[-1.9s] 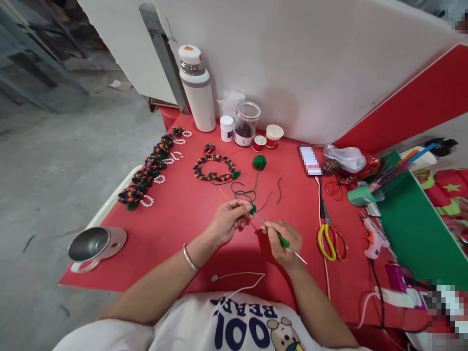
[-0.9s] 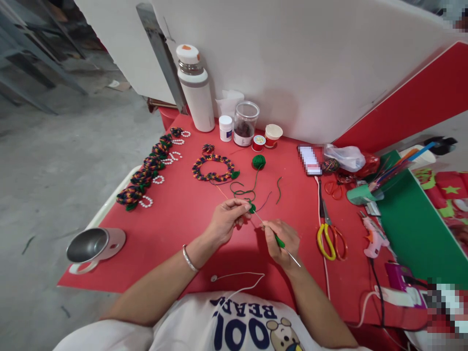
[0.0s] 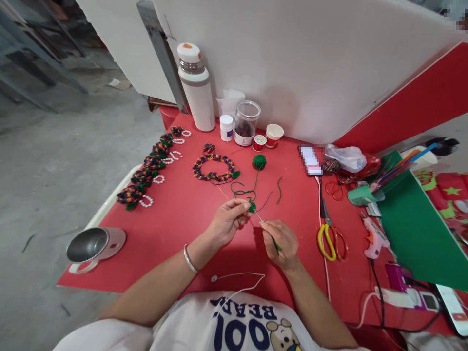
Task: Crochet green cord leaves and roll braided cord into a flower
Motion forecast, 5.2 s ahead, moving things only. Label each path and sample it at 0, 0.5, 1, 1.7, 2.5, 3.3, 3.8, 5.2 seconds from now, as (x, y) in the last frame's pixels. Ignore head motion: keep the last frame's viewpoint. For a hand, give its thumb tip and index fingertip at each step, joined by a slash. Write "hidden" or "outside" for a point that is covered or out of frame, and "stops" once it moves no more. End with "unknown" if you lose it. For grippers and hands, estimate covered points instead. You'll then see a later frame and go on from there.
small green crocheted leaf: (252, 207) (253, 208) (254, 208) (254, 208) (254, 209) (253, 220) (257, 215) (255, 214)
left hand: (251, 204)/(247, 206) (251, 205)/(248, 207) (253, 206)/(249, 207) (253, 207)/(250, 208) (250, 206)/(250, 209) (249, 221)/(260, 201) (253, 212)/(255, 213) (256, 214)/(259, 215)

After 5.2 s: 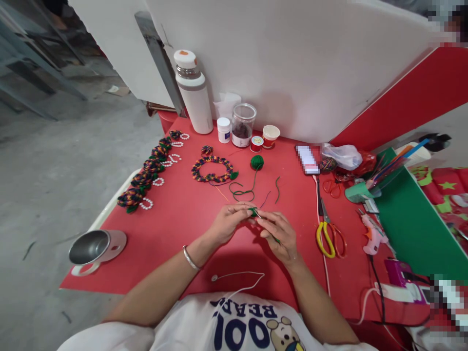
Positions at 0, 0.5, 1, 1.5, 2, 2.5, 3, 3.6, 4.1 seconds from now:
green-handled crochet hook: (275, 237) (278, 236) (281, 235) (282, 226) (290, 216) (280, 225) (277, 222) (278, 222) (273, 227)
small green crocheted leaf: (253, 213) (250, 212) (249, 214) (253, 216) (255, 209) (261, 228) (254, 212) stops
left hand: (253, 212)/(256, 214) (251, 211)/(253, 209) (249, 212)/(254, 211) (254, 216)/(259, 219) (254, 211)/(257, 206) (264, 225)/(260, 223) (256, 212)/(251, 206) (258, 216)/(254, 211) (257, 214)/(252, 210)
right hand: (262, 234)/(256, 222) (265, 234)/(259, 222) (267, 233)/(259, 223) (278, 225)/(267, 221) (284, 208)/(276, 205) (264, 218)/(263, 217) (261, 218)/(263, 219) (262, 218)/(266, 220) (258, 222)/(259, 225)

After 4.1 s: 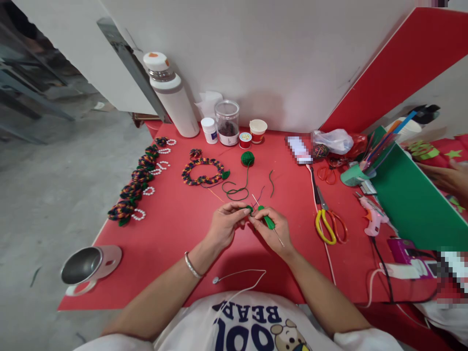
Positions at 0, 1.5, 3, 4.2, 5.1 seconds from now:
green-handled crochet hook: (268, 220) (278, 219) (279, 221) (279, 215) (275, 214)
right hand: (251, 218)/(254, 221) (268, 213)/(259, 211) (269, 216)/(258, 213) (268, 208)/(257, 211) (274, 204)/(264, 210)

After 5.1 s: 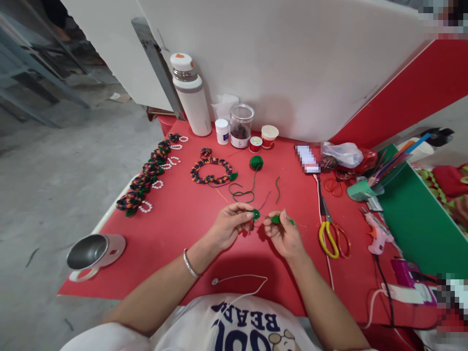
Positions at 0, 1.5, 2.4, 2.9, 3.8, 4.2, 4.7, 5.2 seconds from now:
green-handled crochet hook: (283, 221) (285, 223) (285, 225) (280, 236) (273, 244) (274, 245) (273, 243) (274, 247)
small green crocheted leaf: (256, 214) (255, 210) (255, 215) (256, 213) (250, 216) (249, 220) (253, 216) (244, 230)
right hand: (282, 212)/(271, 216) (282, 214)/(271, 215) (280, 219)/(269, 218) (264, 230)/(259, 217) (257, 236)/(253, 222) (257, 239)/(253, 225) (258, 234)/(253, 222) (259, 249)/(245, 238)

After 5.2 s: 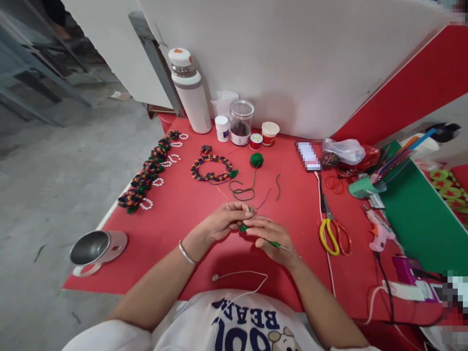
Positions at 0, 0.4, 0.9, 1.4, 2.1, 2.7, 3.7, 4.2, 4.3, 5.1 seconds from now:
green-handled crochet hook: (273, 244) (272, 246) (281, 241) (281, 244) (279, 248) (286, 246) (286, 238) (283, 241) (280, 246) (285, 221)
small green crocheted leaf: (244, 227) (245, 226) (260, 213) (259, 216) (256, 214) (254, 213) (254, 210) (255, 207) (253, 207) (257, 211)
left hand: (252, 215)/(248, 216) (251, 206)/(254, 211) (261, 219)/(254, 204) (256, 220)/(258, 219) (250, 213)/(257, 216) (248, 210)/(255, 215) (253, 211)/(251, 212) (255, 211)/(255, 214) (254, 211)/(254, 215) (258, 214)/(255, 217)
right hand: (258, 246)/(244, 235) (257, 245)/(246, 232) (268, 236)/(260, 219) (266, 240)/(260, 219) (263, 244)/(260, 222) (269, 239)/(260, 223) (270, 228)/(261, 220) (266, 229)/(259, 220) (262, 231)/(256, 221) (279, 218)/(266, 216)

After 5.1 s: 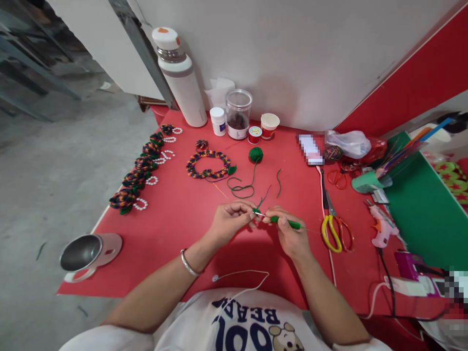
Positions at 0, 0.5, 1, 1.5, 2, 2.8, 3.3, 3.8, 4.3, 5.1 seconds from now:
green-handled crochet hook: (287, 222) (288, 229) (291, 229) (281, 226) (286, 224) (288, 221) (288, 221) (290, 216) (293, 212) (286, 222)
small green crocheted leaf: (257, 211) (253, 207) (254, 208) (260, 211) (260, 215) (264, 219) (265, 220) (262, 218) (263, 222) (262, 218)
left hand: (258, 215)/(254, 218) (252, 211)/(254, 214) (252, 210)/(255, 213) (256, 215)/(260, 217) (256, 214)/(260, 213) (265, 222)/(263, 220) (261, 220)/(264, 222) (264, 221)/(258, 219) (266, 223)/(262, 220) (264, 218)/(261, 215)
right hand: (280, 218)/(266, 217) (276, 220)/(265, 217) (281, 216)/(268, 220) (267, 217)/(264, 213) (265, 218)/(264, 213) (271, 214)/(269, 221) (269, 216)/(270, 223) (274, 212)/(268, 215) (280, 211)/(277, 215) (267, 216)/(263, 216)

